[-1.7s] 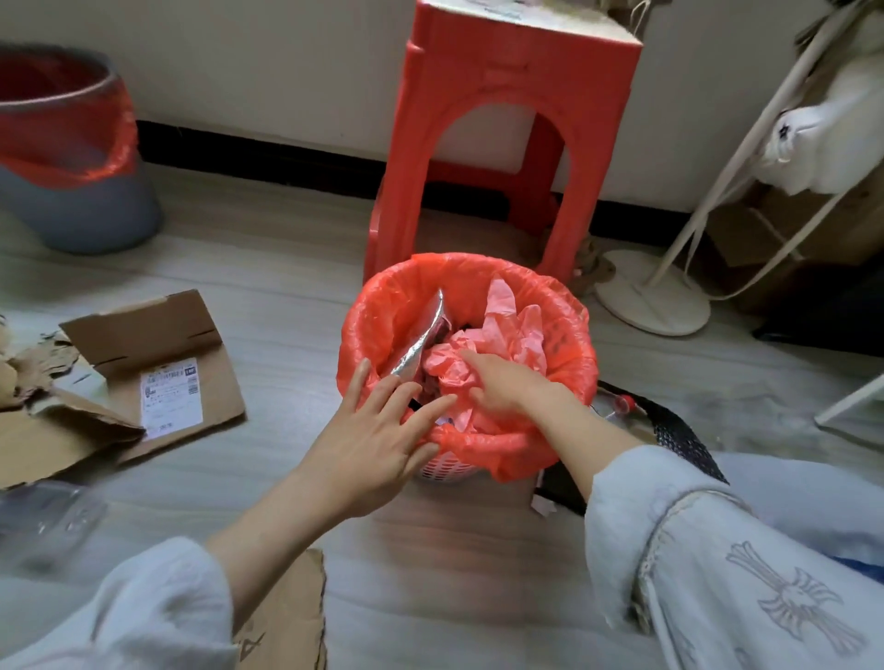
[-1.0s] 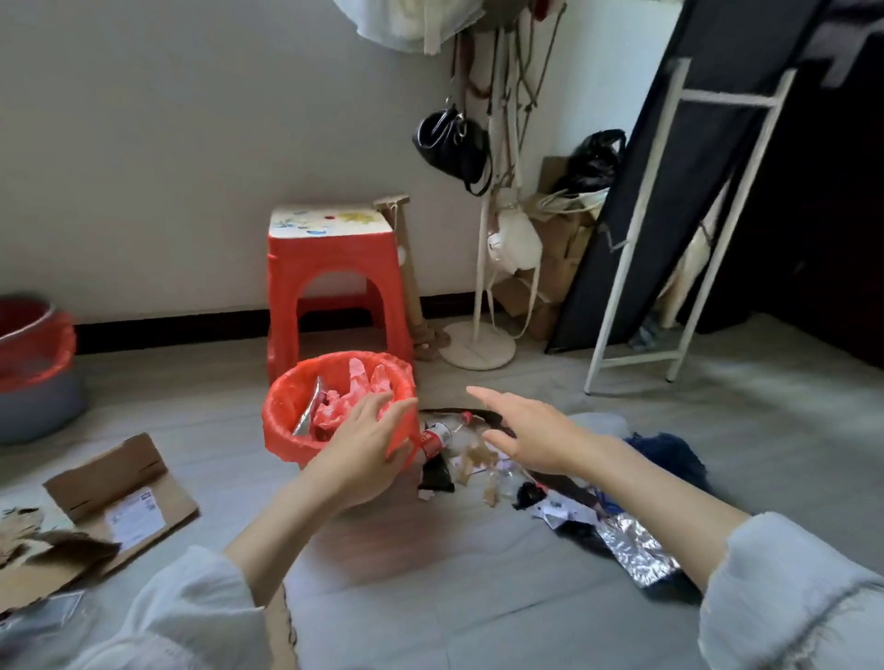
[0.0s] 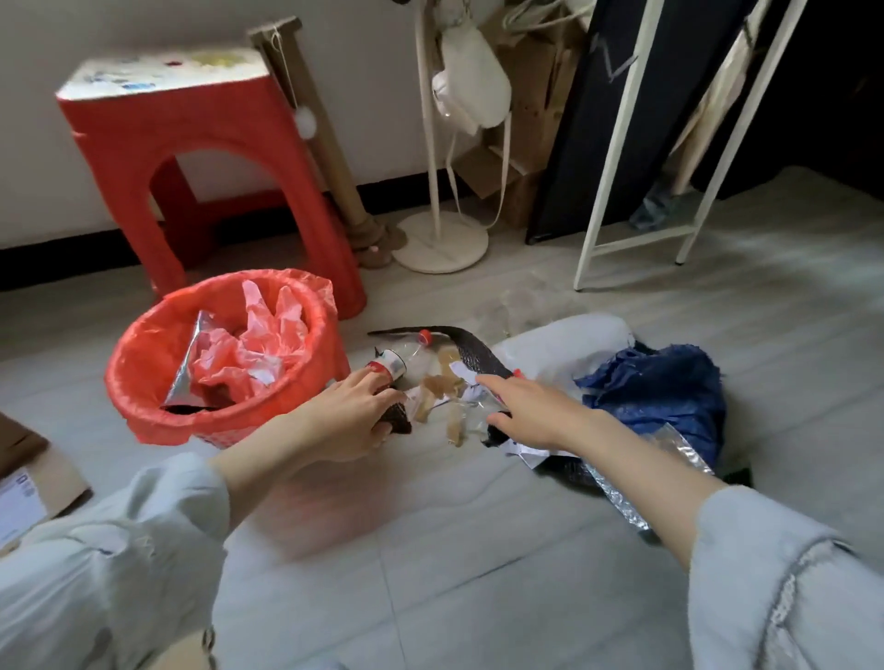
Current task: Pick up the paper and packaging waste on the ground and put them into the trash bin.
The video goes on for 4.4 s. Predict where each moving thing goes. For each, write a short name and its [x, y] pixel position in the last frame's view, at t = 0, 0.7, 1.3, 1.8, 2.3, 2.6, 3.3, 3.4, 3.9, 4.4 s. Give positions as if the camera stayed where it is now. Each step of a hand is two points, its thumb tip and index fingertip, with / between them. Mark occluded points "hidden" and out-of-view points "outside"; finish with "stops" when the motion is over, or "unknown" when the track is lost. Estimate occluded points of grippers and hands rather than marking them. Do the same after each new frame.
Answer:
triangular black bubble wrap scrap: [396, 417] [396, 417] [397, 437] [353, 308] [215, 361] stops
clear wrapper with brown tape: [446, 394] [446, 394] [447, 402] [413, 286] [224, 317] [234, 338] [269, 325] stops
small white paper card: hidden [429, 409] [429, 409] [429, 409] [429, 409] [429, 409] [429, 409] [429, 409] [436, 419] [447, 431]
small crumpled black plastic scrap: [496, 435] [496, 435] [496, 435] [496, 435] [496, 435] [496, 435] [496, 435] [496, 435] [496, 435] [480, 444]
left hand: [390, 416]/[404, 384] [371, 445]/[400, 409] [381, 446]/[392, 438] [331, 321]/[339, 306] [226, 392]/[229, 376] [160, 347]/[175, 332] [407, 382]/[418, 362] [419, 408]/[430, 386] [431, 437]/[446, 429] [447, 424]/[441, 416]
right hand: [493, 410]/[476, 373] [447, 438]/[435, 398] [455, 415]/[445, 392] [413, 304]/[408, 277] [242, 336]/[230, 310] [243, 381]/[232, 339] [450, 422]/[453, 390] [463, 446]/[469, 411] [489, 517]/[483, 488] [486, 496]/[498, 436]

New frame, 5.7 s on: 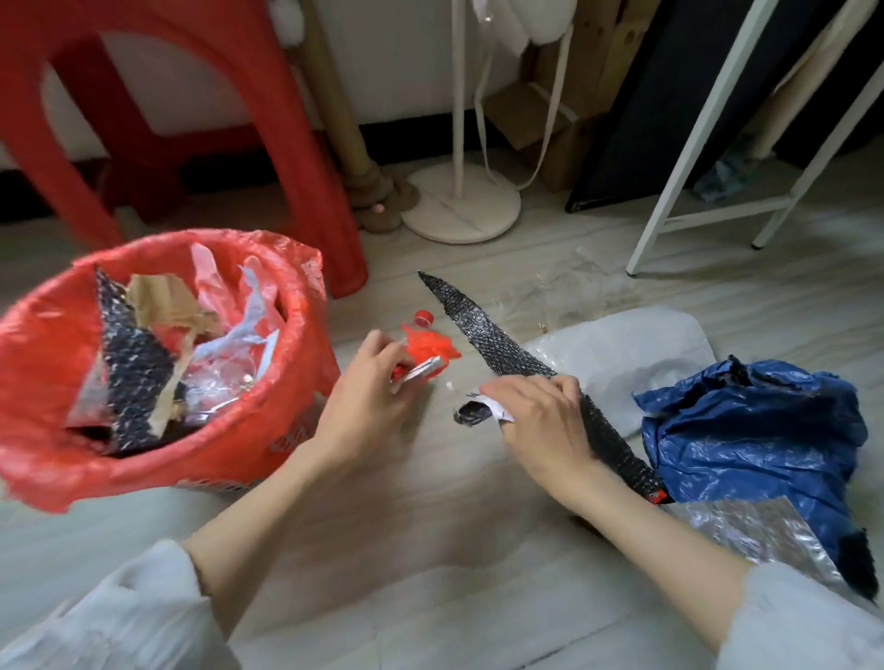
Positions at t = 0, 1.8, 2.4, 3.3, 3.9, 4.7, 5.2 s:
crumpled orange-red plastic scrap: [427, 347] [102, 321] stops
white printed paper labels: [495, 406] [209, 332] stops
short black bubble wrap piece: [609, 504] [609, 504] [609, 504] [588, 515] [541, 476] [533, 493] [500, 479]
long black bubble wrap strip: [514, 362] [514, 362] [514, 362] [514, 362] [514, 362] [462, 413] [448, 429]
silver foil pouch: [753, 536] [753, 536] [753, 536] [753, 536] [707, 514] [679, 506] [629, 529]
left hand: [429, 375]/[418, 372] [252, 368]/[223, 350] [253, 295]/[269, 279] [562, 525]/[579, 498] [529, 483]/[531, 457] [505, 485]/[514, 473] [491, 491]/[482, 479]
right hand: [508, 413]/[480, 393] [249, 334]/[268, 277] [388, 342]/[390, 283] [614, 537]/[592, 509] [632, 562]/[631, 522] [632, 528]/[629, 534] [606, 541]/[603, 536]

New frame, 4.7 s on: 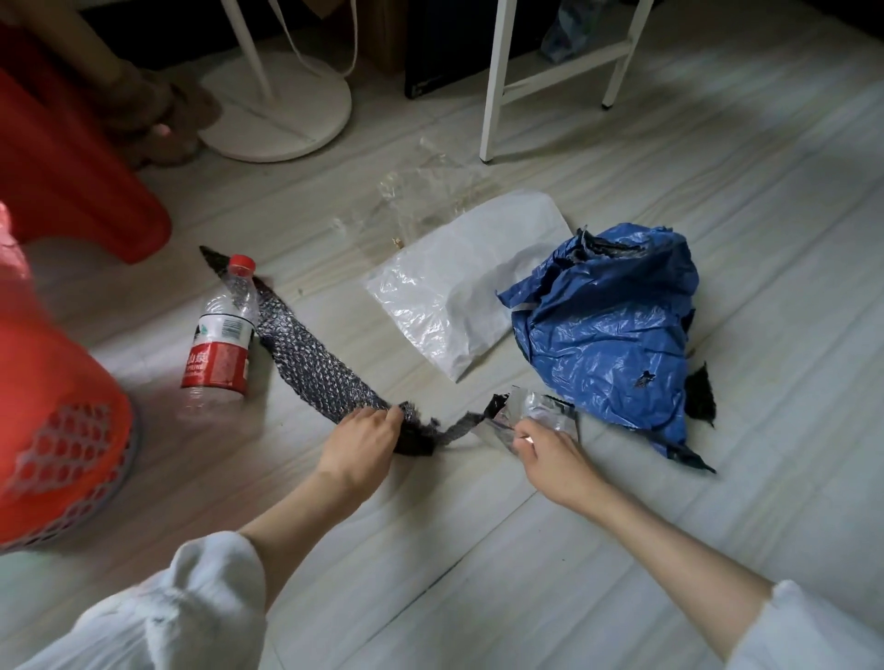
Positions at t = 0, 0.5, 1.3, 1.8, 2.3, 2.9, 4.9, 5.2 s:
short black bubble wrap piece: [412, 437] [372, 434] [374, 459] [369, 470] [386, 479] outside outside outside
long black bubble wrap strip: [318, 373] [304, 396] [369, 402] [362, 404] [361, 476] [5, 250] outside outside
silver foil pouch: [535, 419] [495, 451] [494, 476] [483, 492] [485, 516] [233, 277] outside outside
left hand: [387, 434]/[396, 419] [370, 446]/[362, 434] [365, 453]/[360, 442] [358, 471]/[359, 406] [342, 467]/[369, 448] outside outside outside
right hand: [517, 438]/[515, 445] [495, 457]/[494, 453] [488, 465]/[509, 441] [479, 475]/[487, 453] [487, 500]/[480, 474] [239, 250]/[242, 272] outside outside

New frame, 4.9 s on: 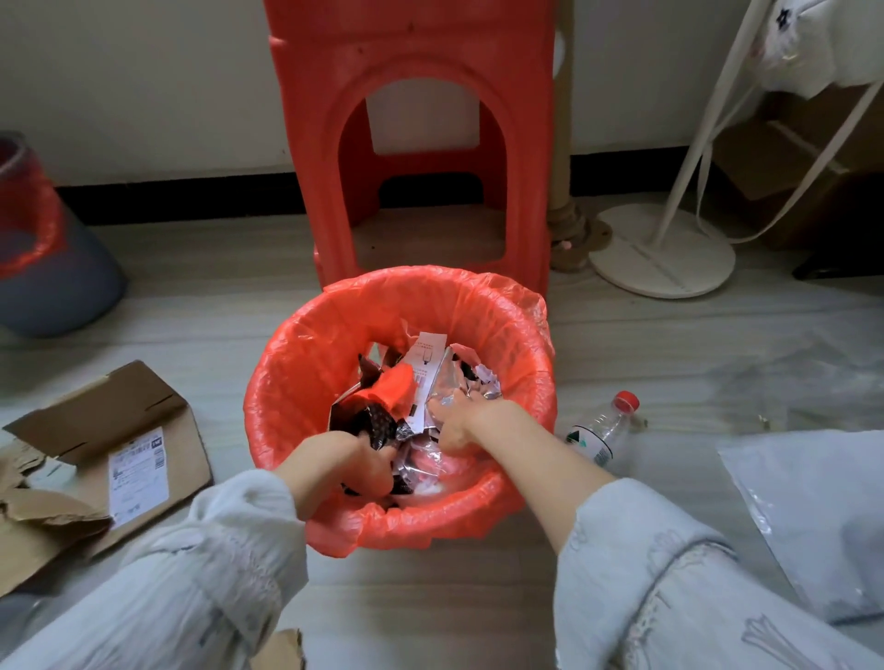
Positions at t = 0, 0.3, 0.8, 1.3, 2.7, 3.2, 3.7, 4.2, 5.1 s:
short black bubble wrap piece: [370, 426] [352, 412] hidden hidden hidden hidden hidden hidden hidden
long black bubble wrap strip: [367, 428] [352, 417] [334, 417] stops
silver foil pouch: [439, 421] [440, 396] [449, 388] stops
white plastic mailer bag: [815, 511] [815, 511] [815, 511] [815, 511] [755, 639] [713, 666] outside [659, 629] [720, 513]
left hand: [372, 475]/[384, 450] [365, 461]/[392, 430] [465, 378]/[480, 366] [750, 495]/[771, 470] [687, 572]/[696, 550] outside [664, 649]/[634, 641] outside/[708, 653] [782, 602]/[730, 446]
right hand: [459, 440]/[433, 402] [446, 410]/[441, 397] [553, 407]/[508, 373] [851, 552]/[816, 500] [810, 637]/outside [767, 651]/[746, 642] outside outside/[678, 634] [768, 543]/[734, 498]

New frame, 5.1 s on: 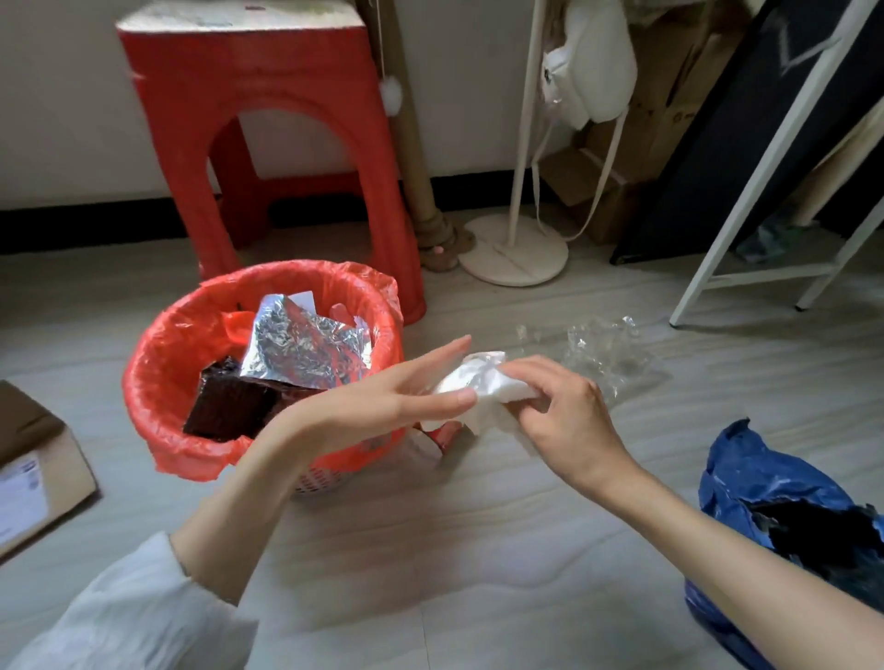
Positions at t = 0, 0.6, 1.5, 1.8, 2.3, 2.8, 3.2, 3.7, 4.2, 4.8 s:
white plastic mailer bag: [486, 387] [250, 242] [325, 350] [324, 358] [335, 369] [329, 349] [316, 347] [294, 327] stops
clear plastic bag: [594, 356] [594, 356] [594, 356] [594, 356] [594, 356] [594, 356] [594, 356] [594, 356] [594, 356] [550, 417]
left hand: [481, 403]/[476, 335] [220, 231]/[214, 216] [283, 329]/[308, 313] [318, 368]/[320, 347] [309, 365]/[328, 357] [295, 356]/[310, 355] [310, 401]/[322, 369] [329, 330]/[362, 302] [510, 419]/[539, 393] [529, 512]/[531, 505]
right hand: [503, 391]/[482, 368] [324, 304]/[339, 265] [362, 350]/[375, 283] [360, 349]/[374, 284] [370, 352]/[374, 286] [359, 335]/[370, 295] [381, 355]/[380, 308] [462, 351]/[452, 320] [578, 430]/[574, 397] [572, 501]/[574, 441]

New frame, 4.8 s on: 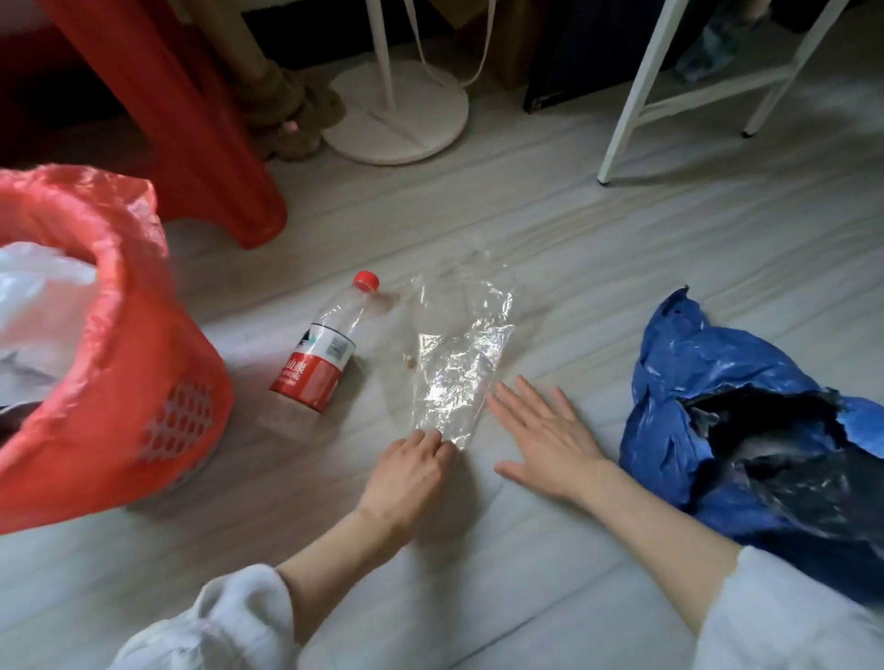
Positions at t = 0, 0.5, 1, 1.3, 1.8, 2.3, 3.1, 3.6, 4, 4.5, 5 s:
clear plastic bag: [459, 352] [462, 487] [463, 525] [469, 524] [476, 531] [441, 500] [414, 420] [159, 322] [2, 297] outside [64, 372]
left hand: [442, 476]/[445, 465] [415, 486]/[419, 487] [438, 574]/[458, 510] [448, 542]/[448, 525] [443, 524]/[442, 522] [401, 537]/[414, 527] [398, 401]/[389, 375] [65, 349]/[77, 305] outside outside [13, 322]/[33, 296]
right hand: [491, 454]/[489, 379] [481, 530]/[479, 529] [471, 555]/[496, 527] [494, 636]/[490, 573] [494, 515]/[504, 491] [460, 603]/[480, 524] [445, 439]/[441, 415] [230, 294]/[172, 296] [51, 252]/outside [6, 318]/[33, 305] [4, 436]/[68, 315]

